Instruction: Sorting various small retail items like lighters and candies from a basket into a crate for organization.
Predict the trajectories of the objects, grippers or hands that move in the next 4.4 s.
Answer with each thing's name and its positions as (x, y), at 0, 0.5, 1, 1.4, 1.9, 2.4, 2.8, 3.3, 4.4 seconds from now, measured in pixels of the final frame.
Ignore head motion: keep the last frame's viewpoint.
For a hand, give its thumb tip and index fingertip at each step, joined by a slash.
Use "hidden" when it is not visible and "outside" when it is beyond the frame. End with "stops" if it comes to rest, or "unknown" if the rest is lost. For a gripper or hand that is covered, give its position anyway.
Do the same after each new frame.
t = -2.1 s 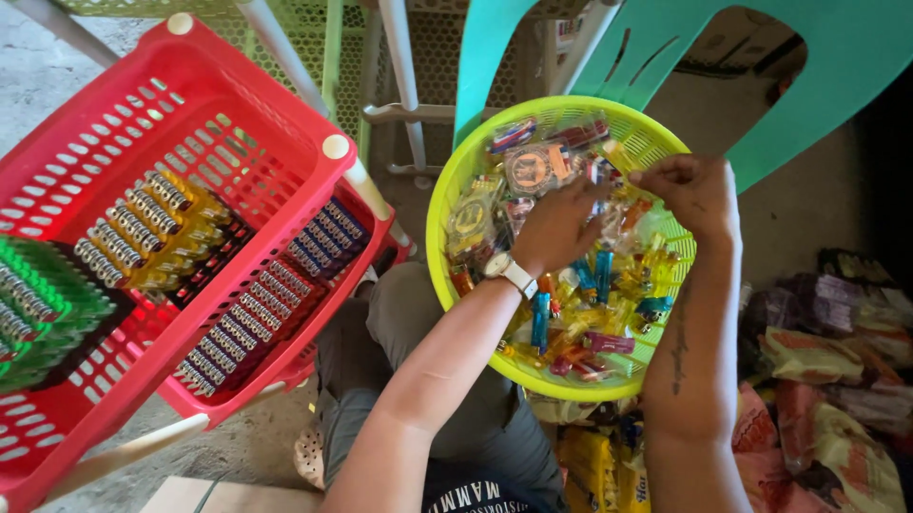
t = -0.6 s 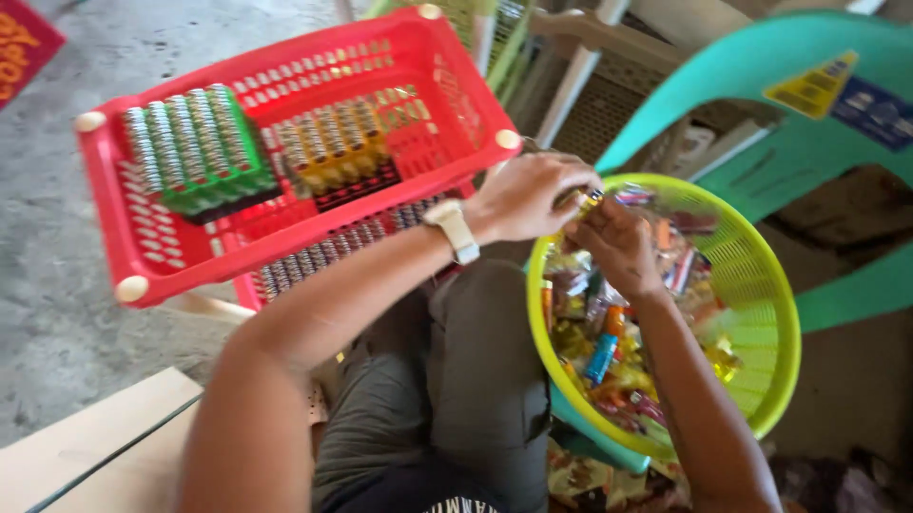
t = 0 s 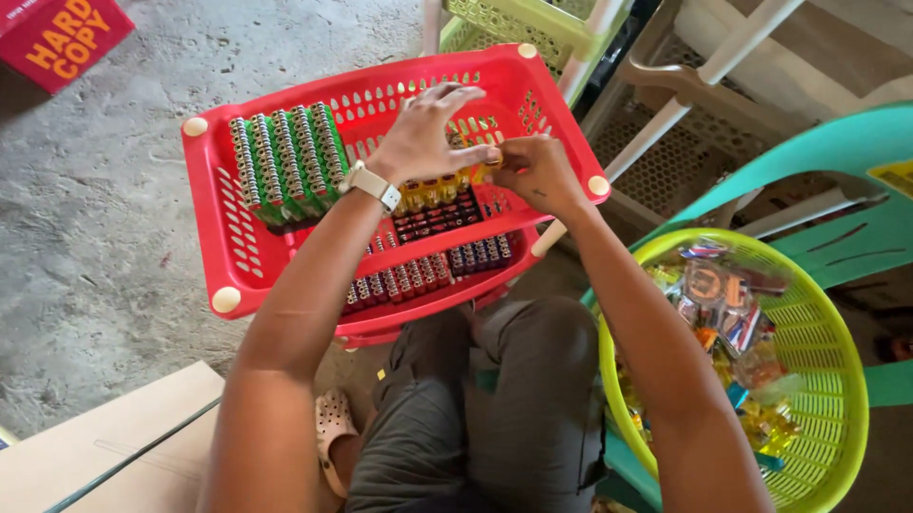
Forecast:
yellow lighter: hidden hidden hidden hidden hidden hidden (718, 381) (748, 378) (590, 223)
left hand: (498, 154)/(489, 94) (480, 171)/(447, 128) (481, 175)/(443, 142) (473, 167)/(452, 136) (626, 235)/(632, 196) (725, 397)/(731, 383) (708, 396)/(724, 367) (735, 390)/(757, 367) (589, 221)/(600, 206)
right hand: (488, 175)/(492, 161) (478, 189)/(479, 175) (481, 186)/(479, 171) (489, 177)/(484, 162) (661, 266)/(660, 255) (718, 391)/(721, 380) (731, 385)/(736, 371) (772, 386)/(769, 373) (579, 245)/(586, 229)

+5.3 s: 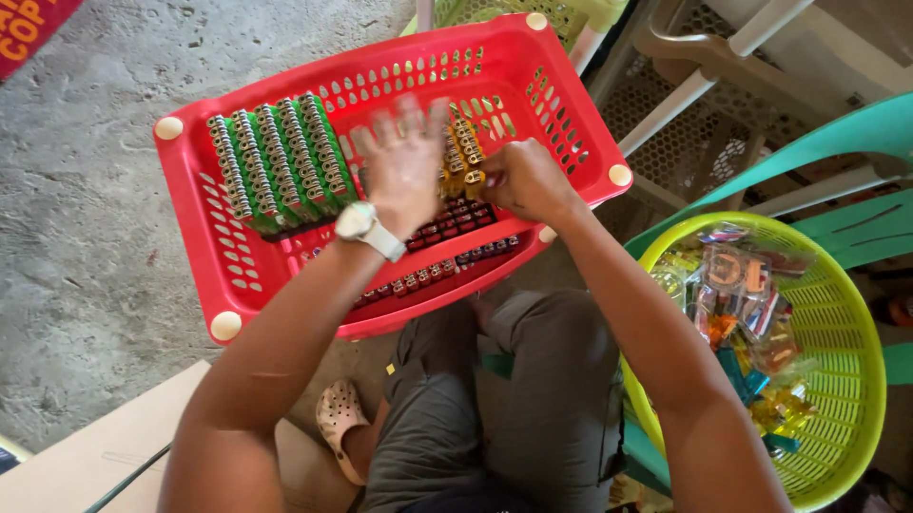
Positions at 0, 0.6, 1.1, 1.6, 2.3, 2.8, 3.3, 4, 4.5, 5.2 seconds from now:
black tray of yellow lighters: (445, 178) (458, 125) stops
yellow lighter: (474, 184) (498, 130) (498, 130) (503, 129) (500, 127) hidden hidden hidden hidden hidden
yellow lighter: hidden hidden hidden hidden hidden hidden hidden hidden (804, 320) (749, 257)
left hand: (433, 179)/(443, 100) (431, 135)/(447, 60) (494, 130)/(500, 116) (498, 130)/(497, 122) (491, 129)/(489, 125) (525, 149)/(539, 114) (774, 328)/(792, 298) (735, 348)/(726, 336) (773, 333)/(798, 299) (773, 234)/(797, 221)
right hand: (487, 194)/(486, 179) (502, 147)/(505, 132) (498, 147)/(500, 132) (495, 147)/(504, 137) (500, 147)/(498, 146) (557, 150)/(553, 124) (793, 308)/(784, 297) (712, 379)/(720, 367) (833, 315)/(825, 314) (746, 278)/(734, 278)

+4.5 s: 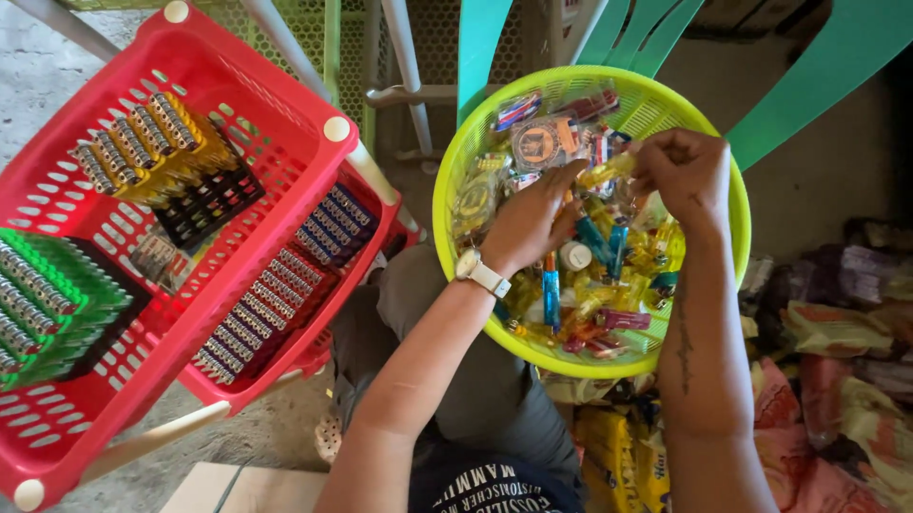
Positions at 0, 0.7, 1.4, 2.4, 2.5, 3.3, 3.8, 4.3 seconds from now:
yellow lighter: (606, 172) (484, 154) (162, 174) (186, 172) (184, 172) (183, 173) (187, 176) hidden
left hand: (580, 203)/(584, 158) (461, 127)/(473, 101) (144, 175)/(146, 156) (172, 186)/(170, 175) (170, 184)/(171, 172) (179, 177)/(179, 167) (164, 184)/(168, 166) (322, 212)/(321, 195)
right hand: (633, 151)/(629, 153) (511, 170)/(508, 173) (189, 189)/(176, 172) (208, 173)/(186, 157) (207, 173)/(185, 159) (190, 173)/(175, 160) (207, 161)/(175, 149) (392, 148)/(374, 135)

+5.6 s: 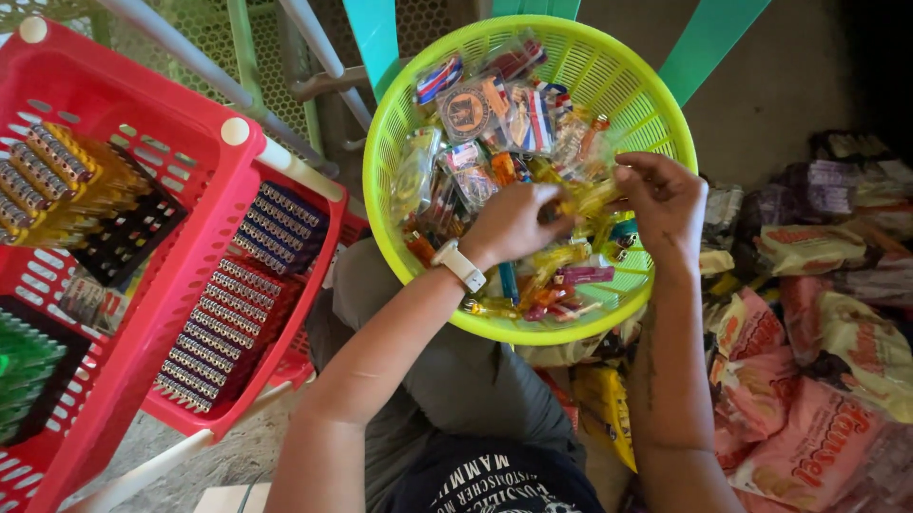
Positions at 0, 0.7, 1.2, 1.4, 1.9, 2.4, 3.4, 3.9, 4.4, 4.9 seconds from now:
yellow lighter: (591, 198) (499, 164) (119, 219) (10, 256) (44, 230) (54, 236) (63, 242) hidden hidden hidden
left hand: (581, 225)/(567, 211) (498, 137)/(500, 117) (76, 171)/(81, 154) outside (41, 217)/(53, 218) (59, 226)/(65, 221) (69, 222)/(79, 227) (5, 214)/(10, 217) (511, 204)/(497, 194) (541, 261)/(539, 247)
right hand: (615, 172)/(614, 161) (514, 190)/(523, 148) (155, 228)/(102, 145) (45, 254)/outside (31, 237)/outside (49, 238)/(4, 233) (69, 230)/(39, 226) (99, 214)/(54, 202) (513, 197)/(503, 181) (563, 256)/(551, 244)

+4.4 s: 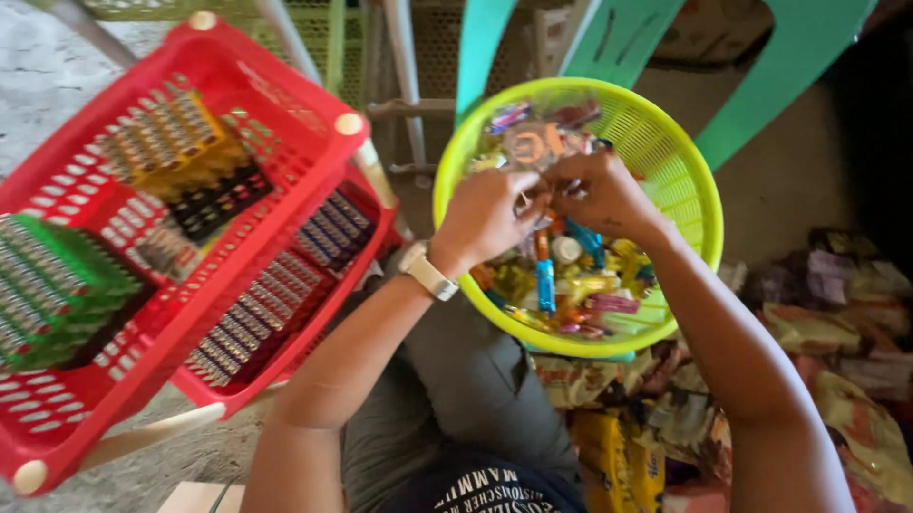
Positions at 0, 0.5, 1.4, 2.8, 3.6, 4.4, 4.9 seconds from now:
yellow lighter: hidden hidden (575, 230) (160, 212) (156, 208) (160, 215) (153, 224)
left hand: (548, 199)/(536, 191) (561, 265)/(559, 253) (545, 230)/(548, 218) (152, 203)/(144, 193) (165, 206)/(159, 214) (168, 205)/(170, 217) (111, 206)/(117, 226)
right hand: (547, 199)/(540, 184) (581, 261)/(571, 249) (603, 234)/(593, 209) (181, 223)/(144, 180) (165, 206)/(152, 199) (160, 218)/(151, 205) (177, 206)/(151, 194)

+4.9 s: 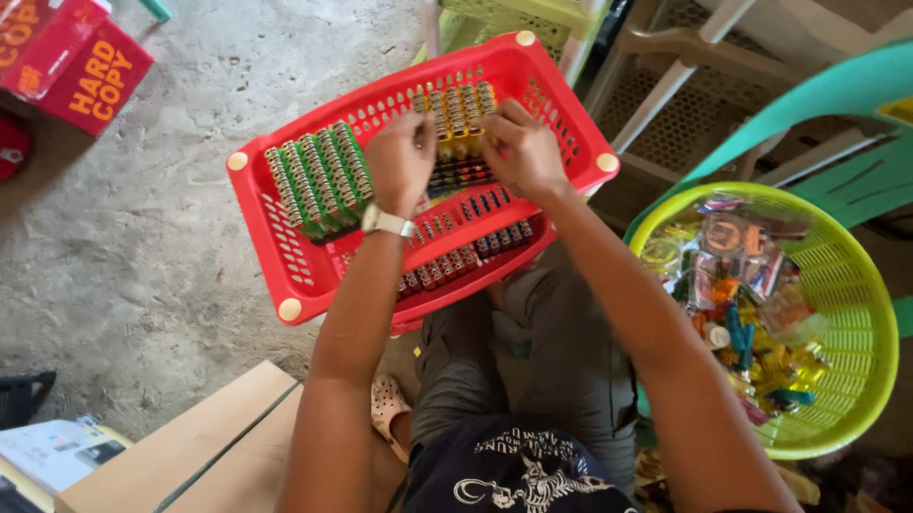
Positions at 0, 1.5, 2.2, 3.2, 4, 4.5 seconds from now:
yellow lighter: hidden hidden (730, 308) (574, 164) (424, 141) (416, 138)
left hand: (438, 121)/(426, 137) (684, 318)/(682, 308) (715, 323)/(706, 307) (583, 177)/(586, 158) (427, 144)/(418, 138) (422, 146)/(413, 138)
right hand: (486, 142)/(479, 126) (700, 335)/(696, 322) (767, 310)/(769, 295) (594, 161)/(614, 153) (427, 140)/(431, 129) (426, 139)/(429, 135)

